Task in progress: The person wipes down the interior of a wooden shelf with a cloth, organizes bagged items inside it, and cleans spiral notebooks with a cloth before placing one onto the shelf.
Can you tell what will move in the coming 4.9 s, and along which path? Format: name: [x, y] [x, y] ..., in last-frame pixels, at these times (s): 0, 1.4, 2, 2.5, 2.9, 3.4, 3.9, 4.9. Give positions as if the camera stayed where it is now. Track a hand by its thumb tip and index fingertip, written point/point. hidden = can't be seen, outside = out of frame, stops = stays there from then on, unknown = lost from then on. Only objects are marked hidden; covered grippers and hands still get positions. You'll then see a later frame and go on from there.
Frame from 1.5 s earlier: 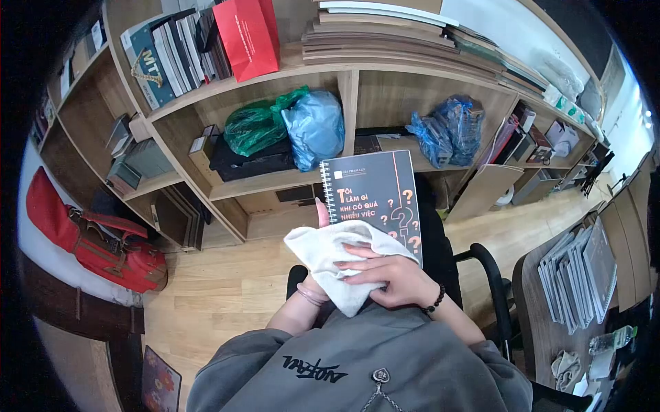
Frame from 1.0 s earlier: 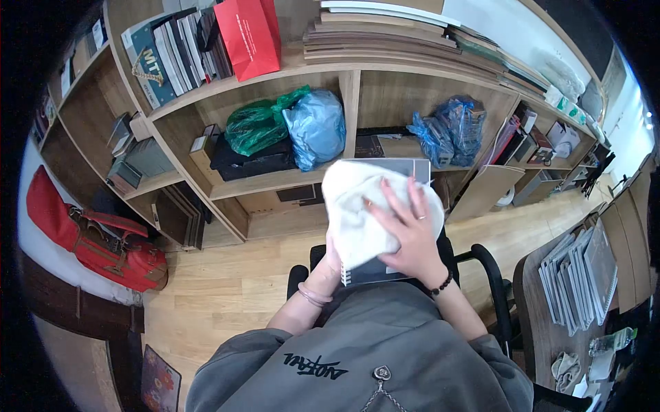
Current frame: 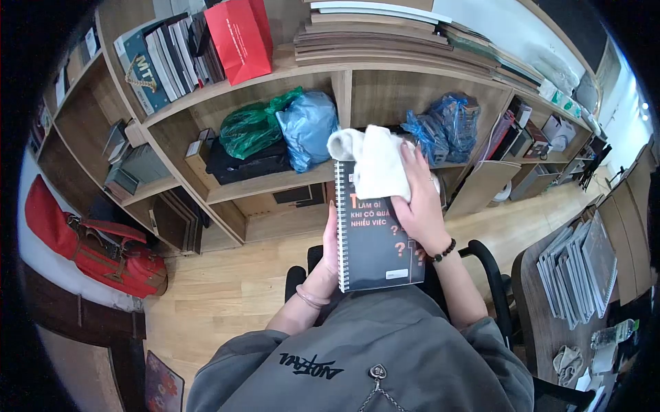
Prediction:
gray spiral notebook with orange lettering: [382, 225] [361, 154] [428, 162] [423, 161] [476, 176] [461, 158] [407, 141] [407, 187]
white cleaning cloth: [377, 163] [433, 225] [534, 148] [495, 123] [518, 160] [535, 195] [514, 195] [471, 146]
left hand: [325, 206]/[363, 194] [385, 206]/[389, 172] [387, 180]/[385, 151] [376, 182]/[379, 152] [451, 240]/[483, 216] [388, 178]/[346, 128] [338, 171]/[363, 139] [389, 238]/[410, 177]
right hand: [391, 211]/[379, 171] [460, 210]/[439, 188] [522, 156]/[540, 146] [471, 197]/[472, 158] [520, 191]/[504, 158] [512, 194]/[510, 170] [553, 210]/[546, 181] [435, 177]/[453, 132]

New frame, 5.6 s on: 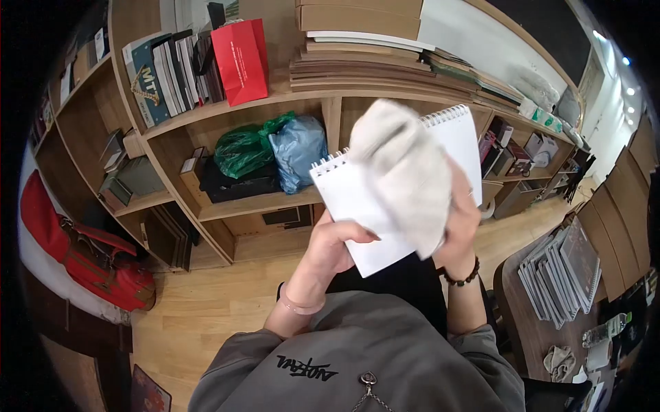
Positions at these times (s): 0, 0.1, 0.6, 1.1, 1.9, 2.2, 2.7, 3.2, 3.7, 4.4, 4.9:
gray spiral notebook with orange lettering: [392, 191] [387, 185] [378, 190] [398, 195] [396, 216] [394, 215] [390, 219] [400, 221] [385, 171] [379, 179] [390, 204]
white cleaning cloth: [404, 173] [472, 126] [433, 175] [505, 176] [479, 170] [479, 177] [476, 183] [495, 182] [480, 193] [484, 226] [447, 179]
left hand: [357, 233]/[371, 184] [353, 235]/[370, 184] [340, 241]/[359, 193] [333, 240]/[357, 196] [336, 252]/[365, 199] [330, 237]/[357, 190] [328, 244]/[357, 197] [332, 228]/[361, 201] [391, 212]/[387, 179] [374, 201]/[367, 174] [387, 231]/[389, 209]
right hand: [419, 204]/[425, 179] [438, 183]/[448, 159] [436, 203]/[440, 184] [533, 164]/[522, 150] [471, 176]/[488, 145] [482, 177]/[484, 150] [480, 182]/[477, 162] [490, 189]/[483, 169] [482, 198]/[483, 182] [523, 196]/[517, 184] [440, 184]/[460, 130]

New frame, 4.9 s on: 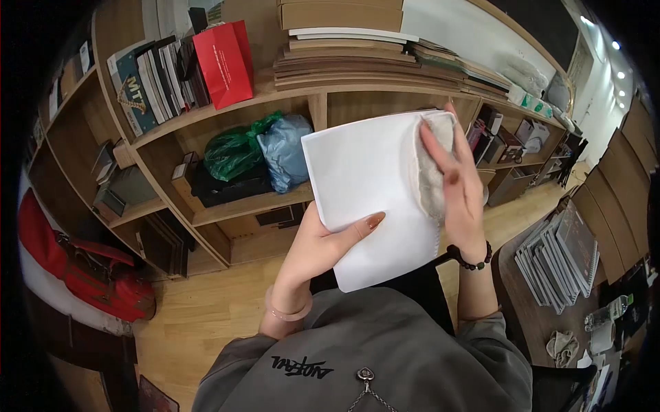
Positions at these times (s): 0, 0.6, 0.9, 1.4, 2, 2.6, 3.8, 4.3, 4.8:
gray spiral notebook with orange lettering: [376, 196] [383, 210] [387, 207] [396, 225] [371, 198] [347, 169] [355, 176] [354, 171] [369, 182]
white cleaning cloth: [433, 167] [440, 160] [460, 161] [465, 153] [378, 203] [378, 169] [395, 191] [404, 227] [420, 240]
left hand: [376, 223]/[376, 201] [383, 229]/[386, 212] [380, 224]/[382, 208] [385, 197]/[390, 195] [339, 173]/[364, 174] [343, 192]/[356, 171] [305, 194]/[338, 165] [288, 185]/[316, 152] [313, 168]/[317, 152]
right hand: [426, 173]/[443, 116] [445, 159]/[438, 144] [463, 140]/[455, 139] [506, 56]/[496, 44] [382, 237]/[374, 204] [373, 204]/[381, 152] [394, 239]/[395, 207] [403, 241]/[412, 213] [411, 248]/[409, 223]

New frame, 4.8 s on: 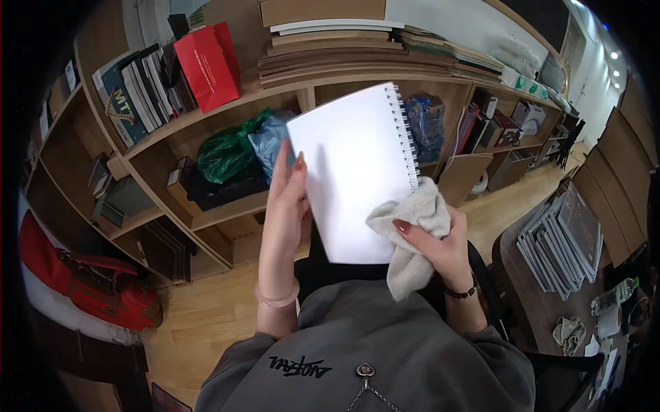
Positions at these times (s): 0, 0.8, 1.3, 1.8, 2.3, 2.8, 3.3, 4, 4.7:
gray spiral notebook with orange lettering: [356, 175] [345, 175] [347, 200] [380, 217] [353, 166] [337, 166] stops
white cleaning cloth: [412, 232] [372, 184] [370, 170] [423, 229] [367, 170] [361, 158] [360, 180] stops
left hand: [297, 164]/[302, 148] [296, 175]/[342, 157] [313, 172]/[352, 158] [363, 173]/[385, 189] [306, 173]/[308, 175] [303, 112]/[299, 98] [301, 96]/[299, 85] [276, 82]/[273, 67] [279, 76]/[274, 54]
right hand: [403, 240]/[400, 215] [367, 230]/[368, 195] [379, 203]/[374, 172] [411, 223]/[399, 217] [362, 165]/[362, 164] [360, 157]/[366, 157] [365, 186]/[362, 164] [357, 179]/[362, 174] [361, 173]/[367, 166]

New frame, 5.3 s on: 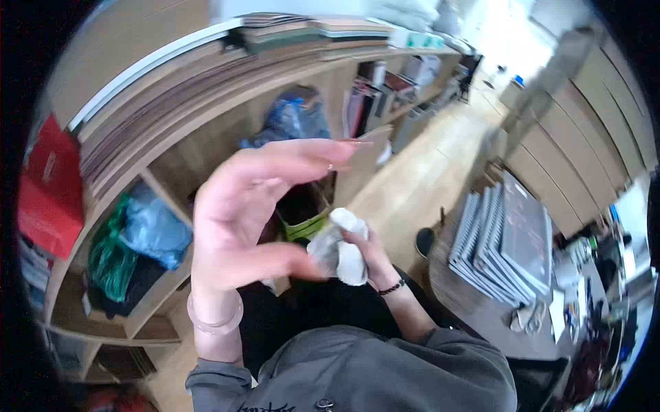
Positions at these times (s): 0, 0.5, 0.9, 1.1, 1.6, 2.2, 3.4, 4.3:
white cleaning cloth: [340, 247] [370, 318] [393, 286] [428, 294] [388, 275] [463, 205] [294, 384] [241, 377]
gray spiral notebook with orange lettering: [526, 233] [523, 234] [495, 222] [389, 230] [329, 337] [316, 340] [259, 375] [262, 370]
left hand: [328, 283]/[341, 174] [529, 238]/[523, 224] [484, 239]/[486, 207] [370, 289]/[360, 242] [173, 378]/[258, 342] [266, 399]/[290, 363] outside/[225, 380] [210, 407]/[218, 372]
right hand: [345, 233]/[346, 221] [378, 289]/[366, 274] [417, 276]/[396, 265] [424, 269]/[400, 261] [385, 273]/[365, 248] [445, 221]/[461, 173] [290, 408]/[290, 411] [285, 395]/[260, 394]

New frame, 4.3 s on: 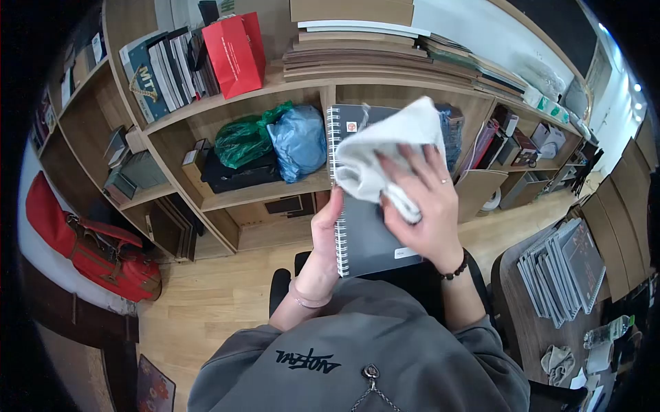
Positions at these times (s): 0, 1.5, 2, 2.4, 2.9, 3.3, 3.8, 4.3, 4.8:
white cleaning cloth: [390, 154] [353, 167] [348, 168] [350, 165] [423, 170] [495, 215] [603, 312] [532, 214] [425, 197]
gray spiral notebook with orange lettering: [382, 194] [341, 176] [334, 178] [333, 175] [399, 193] [467, 213] [573, 286] [500, 219] [437, 165]
left hand: [316, 193]/[355, 169] [300, 208]/[315, 197] [290, 212]/[301, 210] [290, 218]/[307, 201] [362, 200]/[385, 183] [422, 200]/[457, 193] [534, 253]/[554, 270] [455, 206]/[486, 201] [396, 170]/[425, 177]
right hand: [393, 207]/[389, 177] [413, 247]/[426, 248] [409, 237]/[408, 237] [413, 207]/[420, 197] [413, 185]/[440, 139] [481, 243]/[504, 208] [575, 311]/[608, 297] [516, 245]/[527, 213] [434, 220]/[432, 193]

